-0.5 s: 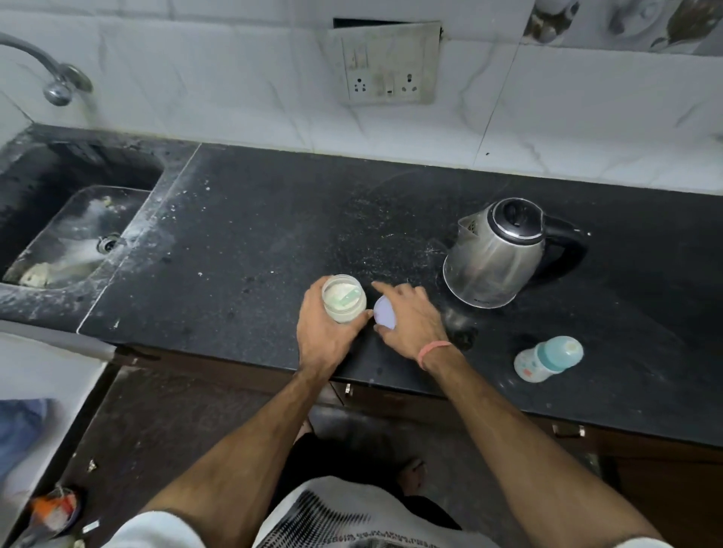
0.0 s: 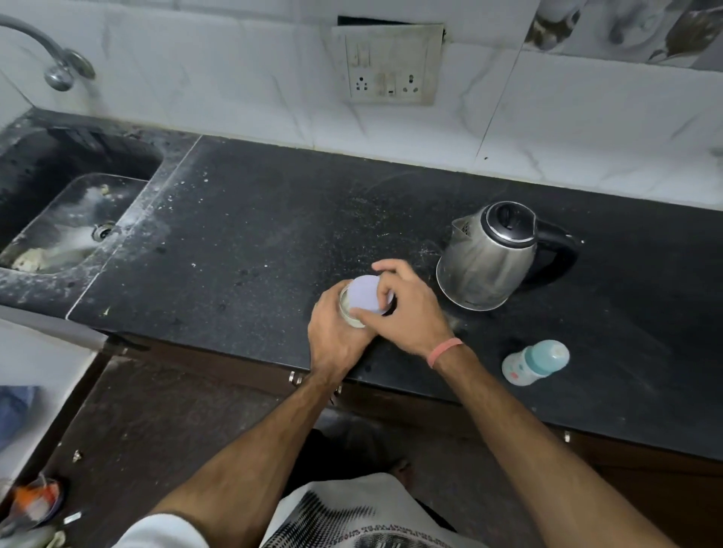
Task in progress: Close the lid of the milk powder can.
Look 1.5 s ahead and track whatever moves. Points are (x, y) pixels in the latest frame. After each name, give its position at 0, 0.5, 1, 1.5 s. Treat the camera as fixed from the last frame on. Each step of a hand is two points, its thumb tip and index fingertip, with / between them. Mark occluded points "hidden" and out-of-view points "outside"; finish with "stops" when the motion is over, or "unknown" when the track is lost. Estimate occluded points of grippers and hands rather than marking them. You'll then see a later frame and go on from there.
right hand: (356, 314)/(385, 306) (339, 314)/(364, 281) (361, 319)/(359, 291) (345, 326)/(385, 303)

